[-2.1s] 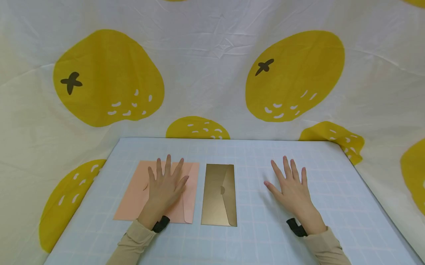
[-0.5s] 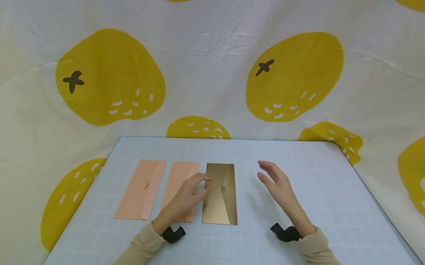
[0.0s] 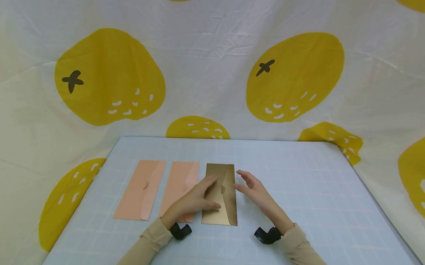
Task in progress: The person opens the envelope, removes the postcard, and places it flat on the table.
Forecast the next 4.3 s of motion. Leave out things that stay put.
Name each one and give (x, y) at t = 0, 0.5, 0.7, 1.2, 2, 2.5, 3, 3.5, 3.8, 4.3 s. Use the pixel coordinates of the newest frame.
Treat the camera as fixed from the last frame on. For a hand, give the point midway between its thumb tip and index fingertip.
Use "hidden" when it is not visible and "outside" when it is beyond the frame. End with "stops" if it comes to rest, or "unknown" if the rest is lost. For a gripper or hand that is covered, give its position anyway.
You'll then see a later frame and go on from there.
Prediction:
right hand: (236, 179) (227, 190) (226, 196) stops

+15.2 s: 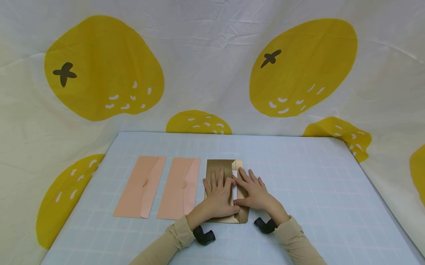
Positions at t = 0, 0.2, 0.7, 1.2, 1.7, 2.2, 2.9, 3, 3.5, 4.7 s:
white and teal postcard: (235, 191) (235, 190) (236, 191) (236, 191) (236, 191) (237, 191) (238, 192) (239, 192) (239, 192) (244, 193)

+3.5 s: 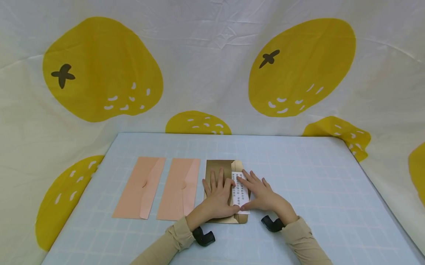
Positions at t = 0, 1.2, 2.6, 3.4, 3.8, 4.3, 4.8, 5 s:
white and teal postcard: (238, 192) (243, 193) hidden (250, 193) (250, 192) (251, 192) stops

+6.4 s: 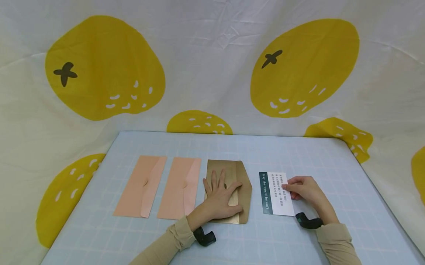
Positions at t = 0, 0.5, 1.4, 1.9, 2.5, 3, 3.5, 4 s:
gold envelope: (224, 191) (224, 191) (224, 191) (224, 191) (224, 191) (226, 190) (231, 188) (239, 185)
white and teal postcard: (276, 194) (276, 193) (276, 193) (276, 193) (276, 194) (276, 193) (282, 190) (288, 188)

